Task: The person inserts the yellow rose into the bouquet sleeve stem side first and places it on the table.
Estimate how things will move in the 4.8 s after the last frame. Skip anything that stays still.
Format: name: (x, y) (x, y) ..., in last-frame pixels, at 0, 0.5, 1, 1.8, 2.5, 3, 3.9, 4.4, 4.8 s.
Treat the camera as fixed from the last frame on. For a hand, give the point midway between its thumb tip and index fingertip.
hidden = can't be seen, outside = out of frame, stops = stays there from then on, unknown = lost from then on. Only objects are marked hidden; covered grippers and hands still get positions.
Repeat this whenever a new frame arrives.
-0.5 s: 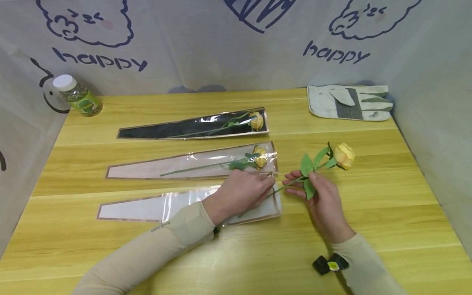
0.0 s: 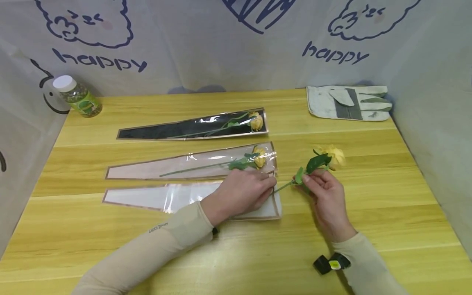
yellow rose with green stem: (304, 177) (298, 180) (292, 182) (289, 183) (292, 183) (288, 187) (294, 183) stops
white bouquet sleeve: (192, 197) (192, 202) (193, 202) (195, 226) (198, 223) (201, 218) (200, 224) stops
left hand: (267, 187) (271, 188) (273, 186) (273, 188) (275, 185) stops
right hand: (298, 172) (292, 174) (284, 182) (281, 183) (288, 181) (283, 185) (295, 172) (296, 169) (303, 166)

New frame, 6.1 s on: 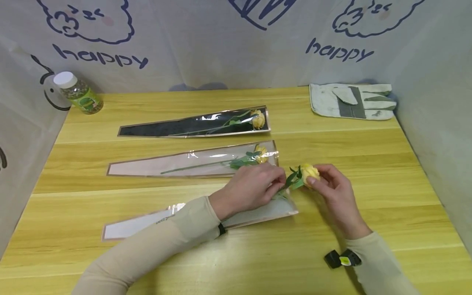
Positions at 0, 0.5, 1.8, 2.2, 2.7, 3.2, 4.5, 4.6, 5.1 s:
yellow rose with green stem: (282, 190) (275, 196) (275, 196) (272, 198) (274, 199) (271, 200) (267, 202) stops
white bouquet sleeve: (199, 216) (198, 212) (200, 209) (198, 208) (199, 192) (198, 189) stops
right hand: (303, 173) (297, 180) (289, 183) (288, 186) (284, 189) (283, 189) (278, 192) stops

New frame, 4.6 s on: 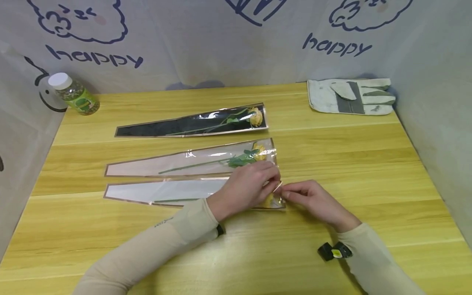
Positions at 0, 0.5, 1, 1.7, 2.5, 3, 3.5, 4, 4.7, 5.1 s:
yellow rose with green stem: (265, 201) (264, 199) (264, 199) (264, 199) (266, 195) (266, 196) (266, 196) (268, 199) (257, 197) (255, 198)
white bouquet sleeve: (195, 190) (193, 189) (196, 184) (196, 182) (197, 184) (198, 185) (197, 188) (200, 190) (201, 196) (198, 200)
left hand: (273, 182) (271, 180) (272, 181) (271, 181) (271, 184) (269, 185) (269, 183) (276, 179) (265, 194) (259, 193)
right hand: (276, 190) (277, 189) (273, 194) (275, 193) (276, 194) (279, 192) (278, 190) (286, 192) (290, 175) (285, 190)

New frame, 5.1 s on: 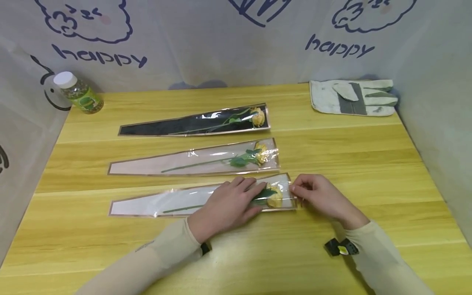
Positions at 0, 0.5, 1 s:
yellow rose with green stem: (257, 197) (241, 200) (238, 204)
left hand: (261, 193) (238, 197) (221, 198)
right hand: (287, 189) (283, 192) (281, 208)

